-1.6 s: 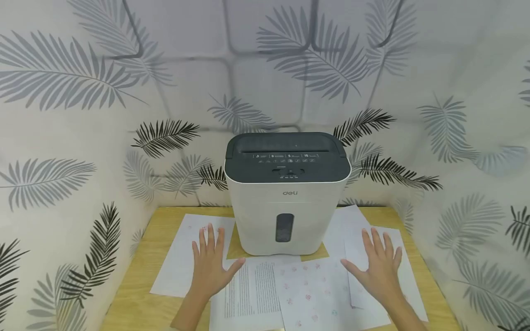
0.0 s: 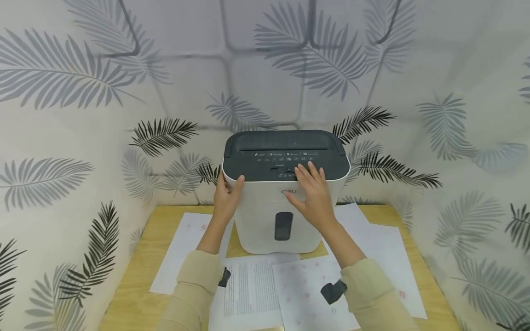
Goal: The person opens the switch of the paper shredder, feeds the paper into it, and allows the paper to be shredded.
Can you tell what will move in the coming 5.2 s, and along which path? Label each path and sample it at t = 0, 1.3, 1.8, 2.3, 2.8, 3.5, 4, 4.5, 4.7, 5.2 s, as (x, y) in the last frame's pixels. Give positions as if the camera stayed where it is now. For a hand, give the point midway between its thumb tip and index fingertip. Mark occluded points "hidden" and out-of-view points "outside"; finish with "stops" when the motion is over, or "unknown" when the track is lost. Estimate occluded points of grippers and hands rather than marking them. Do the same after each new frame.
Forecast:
white sheet covered with colorful stamps: (311, 294) (311, 294) (311, 294) (311, 294) (311, 294) (311, 294) (311, 294) (312, 289) (312, 289) (313, 276)
left hand: (236, 172) (237, 171) (236, 171) (237, 172) (237, 173) (251, 233) (272, 273) (283, 287) (287, 288) (276, 270)
right hand: (290, 181) (282, 177) (279, 176) (279, 177) (281, 179) (307, 241) (316, 299) (313, 306) (310, 307) (317, 292)

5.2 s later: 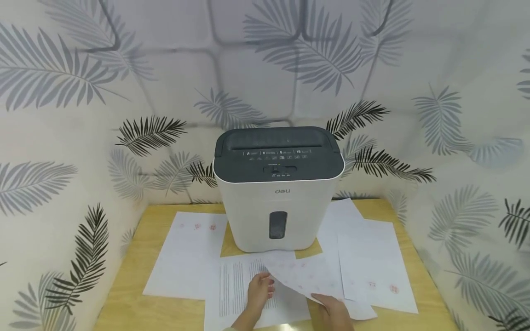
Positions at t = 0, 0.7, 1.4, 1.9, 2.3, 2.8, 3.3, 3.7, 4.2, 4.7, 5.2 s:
white sheet covered with colorful stamps: (308, 278) (306, 262) (295, 225) (288, 168) (295, 125) (286, 114) (286, 122) (285, 125) (279, 142) (272, 140) (272, 140)
left hand: (271, 268) (272, 252) (255, 216) (241, 164) (240, 127) (235, 128) (240, 127) (240, 133) (237, 146) (227, 157) (224, 162)
right hand: (312, 289) (325, 259) (327, 225) (336, 174) (350, 129) (334, 128) (330, 130) (326, 136) (320, 148) (326, 155) (331, 156)

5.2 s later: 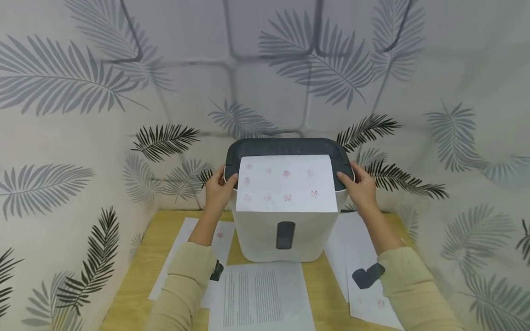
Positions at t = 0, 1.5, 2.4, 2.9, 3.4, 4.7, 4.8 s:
left hand: (235, 169) (234, 169) (234, 169) (234, 170) (234, 169) (242, 265) (250, 275)
right hand: (341, 167) (341, 168) (342, 168) (342, 168) (343, 169) (325, 259) (321, 268)

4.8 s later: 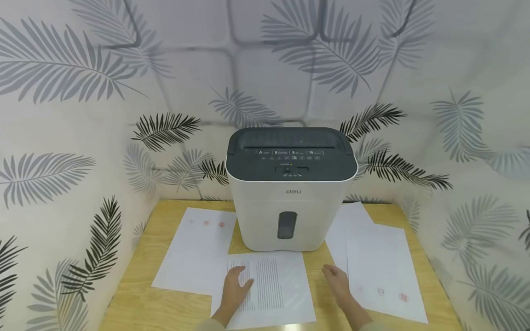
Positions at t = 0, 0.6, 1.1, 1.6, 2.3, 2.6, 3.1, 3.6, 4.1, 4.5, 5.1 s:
white sheet with printed text: (263, 288) (263, 289) (265, 295) (277, 284) (281, 279) (283, 282) (287, 276) (291, 255) (293, 229) (294, 212) (303, 176)
left hand: (251, 265) (262, 289) (263, 288) (265, 270) (260, 251) (260, 253) (259, 256) (259, 246) (257, 228) (255, 206) (257, 174)
right hand: (321, 258) (313, 283) (311, 291) (321, 269) (314, 245) (313, 240) (323, 256) (321, 247) (329, 225) (333, 208) (351, 176)

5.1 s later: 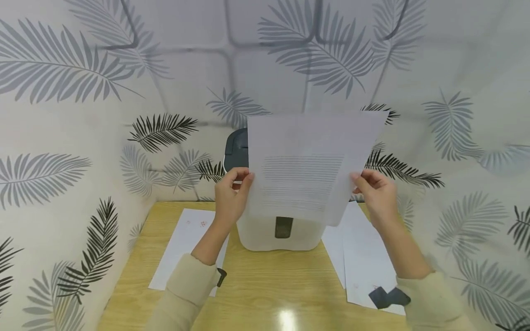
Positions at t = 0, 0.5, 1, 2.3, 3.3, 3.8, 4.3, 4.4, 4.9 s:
white sheet with printed text: (301, 174) (305, 131) (299, 126) (300, 136) (299, 134) (295, 128) (294, 130) (294, 133) (301, 142)
left hand: (255, 173) (253, 139) (250, 127) (248, 130) (248, 130) (249, 129) (248, 131) (249, 131) (252, 137)
right hand: (347, 175) (361, 131) (358, 119) (348, 125) (344, 122) (343, 121) (338, 125) (339, 127) (343, 131)

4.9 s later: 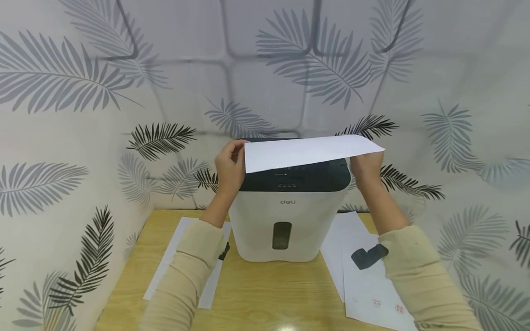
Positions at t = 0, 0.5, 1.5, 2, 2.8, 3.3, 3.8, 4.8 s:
white sheet with printed text: (299, 152) (297, 158) (288, 148) stops
left hand: (249, 146) (247, 150) (229, 168) stops
right hand: (341, 141) (335, 148) (341, 167) stops

